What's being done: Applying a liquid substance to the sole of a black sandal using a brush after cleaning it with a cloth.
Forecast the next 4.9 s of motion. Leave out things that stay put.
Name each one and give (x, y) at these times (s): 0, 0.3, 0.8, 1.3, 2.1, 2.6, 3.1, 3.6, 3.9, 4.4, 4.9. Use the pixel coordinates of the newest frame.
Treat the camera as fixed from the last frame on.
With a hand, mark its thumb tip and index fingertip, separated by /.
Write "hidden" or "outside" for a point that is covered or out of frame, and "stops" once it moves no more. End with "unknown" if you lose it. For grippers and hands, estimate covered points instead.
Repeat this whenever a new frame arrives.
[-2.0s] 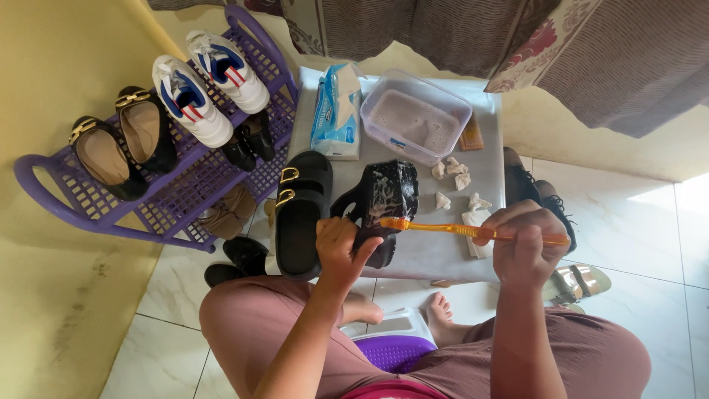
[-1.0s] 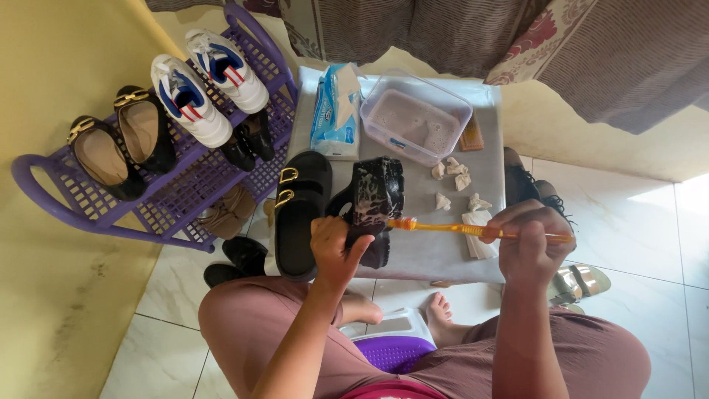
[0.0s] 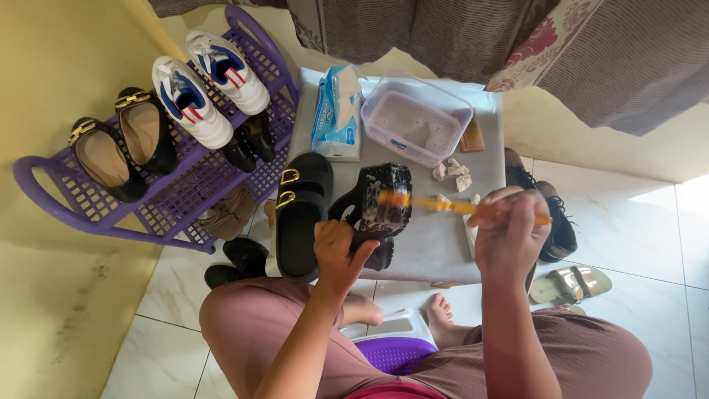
black sandal with soapy sole: (374, 211) (382, 215) (385, 216) (392, 219) (395, 222) (398, 222) (402, 227) stops
orange toothbrush: (465, 208) (477, 214) (478, 228) (496, 214) (507, 215) (506, 224) (503, 223) (515, 233) (516, 224) (501, 221) (509, 231)
left hand: (378, 244)/(354, 249) (385, 250)/(360, 250) (387, 254)/(362, 250) (391, 256)/(366, 253) (393, 259)/(365, 254) (394, 259)/(366, 253) (400, 265)/(369, 260) (403, 266)/(371, 260) (399, 266)/(369, 260) stops
right hand: (527, 200)/(501, 212) (542, 203)/(513, 219) (548, 214)/(513, 232) (563, 202)/(534, 222) (576, 197)/(543, 223) (573, 202)/(544, 231) (565, 200)/(542, 229) (580, 206)/(556, 239) (577, 202)/(556, 232) (564, 192)/(540, 222) (570, 204)/(548, 234)

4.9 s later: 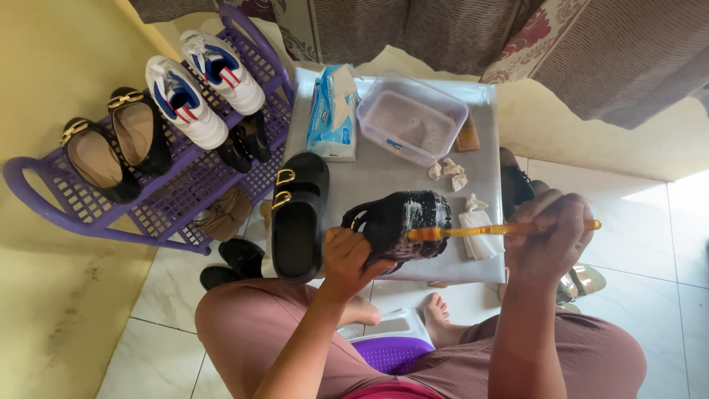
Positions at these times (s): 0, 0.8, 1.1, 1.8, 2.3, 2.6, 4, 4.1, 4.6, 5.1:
black sandal with soapy sole: (397, 226) (395, 226) (392, 225) (386, 224) (378, 220) (381, 221) (393, 224) (396, 227) (399, 228) (392, 226)
orange toothbrush: (504, 229) (503, 230) (507, 224) (514, 220) (498, 206) (493, 201) (487, 194) (485, 198) (501, 213) (504, 215)
left hand: (393, 265)/(363, 260) (392, 265)/(362, 259) (391, 263)/(362, 257) (384, 261)/(356, 256) (377, 258)/(351, 255) (380, 259)/(356, 256) (392, 263)/(365, 255) (392, 265)/(367, 257) (394, 268)/(363, 261) (388, 263)/(360, 258)
right hand: (564, 201)/(543, 232) (566, 200)/(543, 233) (572, 199)/(545, 230) (584, 195)/(552, 225) (562, 191)/(534, 214) (556, 188)/(532, 208) (548, 185)/(519, 199) (548, 185)/(517, 201) (561, 193)/(539, 216) (568, 197)/(538, 223)

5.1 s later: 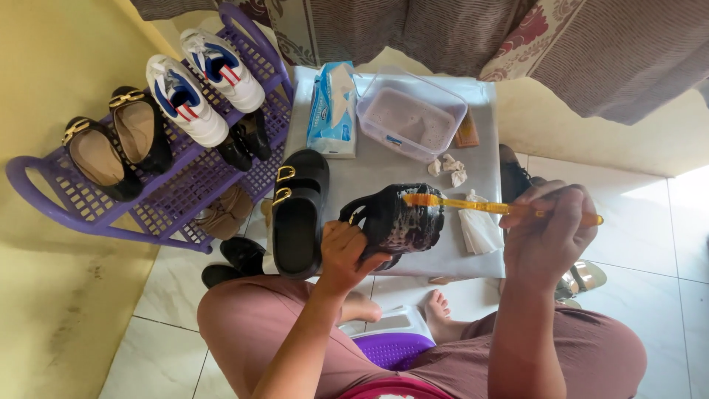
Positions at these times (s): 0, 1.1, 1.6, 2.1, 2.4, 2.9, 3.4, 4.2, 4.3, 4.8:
orange toothbrush: (503, 208) (496, 220) (495, 215) (499, 203) (499, 206) (504, 208) (506, 227) (500, 212) (504, 200) (503, 197)
right hand: (566, 190)/(536, 215) (563, 193)/(533, 223) (564, 191)/(531, 218) (560, 186)/(532, 212) (564, 184)/(533, 214) (567, 183)/(540, 210) (564, 197)/(545, 229) (564, 187)/(536, 215) (565, 186)/(540, 209) (562, 183)/(537, 204)

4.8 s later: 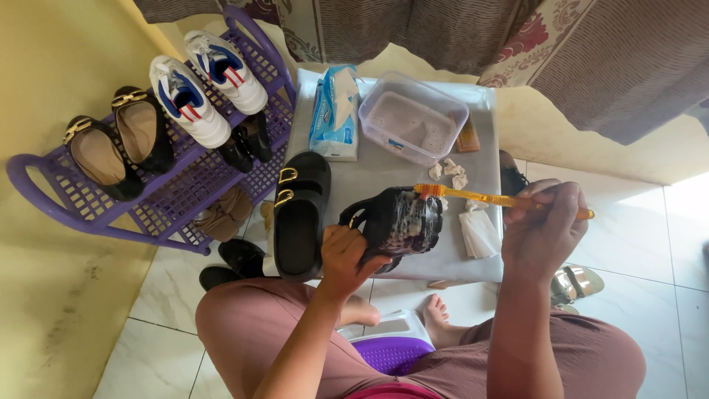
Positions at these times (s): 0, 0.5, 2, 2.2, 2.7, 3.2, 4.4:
black sandal with soapy sole: (391, 223) (393, 223) (405, 234) (404, 232) (403, 234) (401, 231) (394, 229)
orange toothbrush: (504, 201) (500, 198) (498, 206) (499, 201) (491, 201) (489, 198) (486, 196)
left hand: (389, 261)/(360, 256) (390, 261)/(362, 256) (402, 269)/(372, 264) (402, 268)/(372, 263) (399, 271)/(369, 265) (397, 267)/(368, 261) (390, 265)/(364, 258)
right hand: (563, 187)/(538, 207) (561, 186)/(534, 206) (554, 182)/(532, 201) (556, 182)/(532, 200) (547, 182)/(524, 200) (539, 179)/(522, 198) (537, 181)/(519, 197)

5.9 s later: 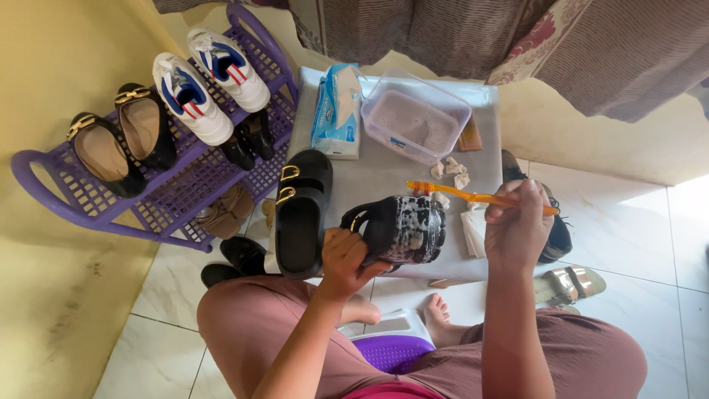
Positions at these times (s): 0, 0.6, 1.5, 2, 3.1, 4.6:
orange toothbrush: (483, 198) (483, 197) (490, 199) (492, 202) (493, 203) (498, 203)
right hand: (530, 185)/(515, 199) (531, 184)/(515, 198) (540, 184)/(521, 201) (545, 185)/(527, 200) (548, 190)/(529, 204) (553, 189)/(534, 207)

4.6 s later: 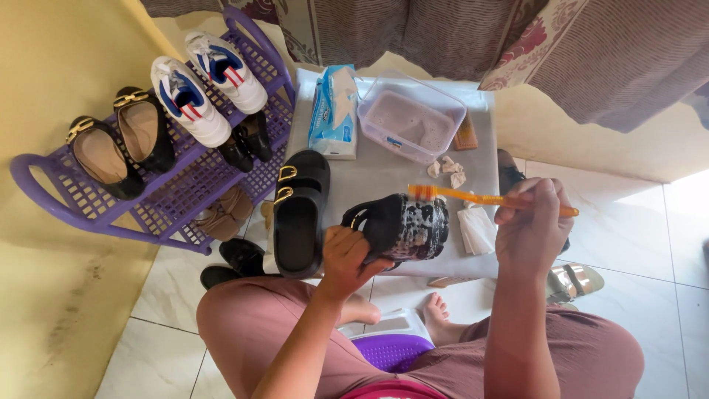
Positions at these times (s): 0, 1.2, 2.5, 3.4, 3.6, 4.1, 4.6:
black sandal with soapy sole: (395, 228) (393, 229) (393, 226) (395, 221) (396, 220) (387, 218) (380, 219)
orange toothbrush: (493, 199) (495, 212) (497, 226) (508, 231) (503, 239) (505, 232) (497, 220)
left hand: (391, 264)/(366, 255) (390, 264)/(364, 257) (389, 263)/(364, 256) (392, 258)/(363, 253) (392, 258)/(364, 252) (383, 254)/(357, 250) (377, 255)/(352, 252)
right hand: (546, 184)/(528, 203) (554, 195)/(533, 216) (571, 204)/(538, 225) (573, 211)/(550, 238) (564, 213)/(542, 244) (567, 210)/(546, 236) (565, 198)/(533, 218)

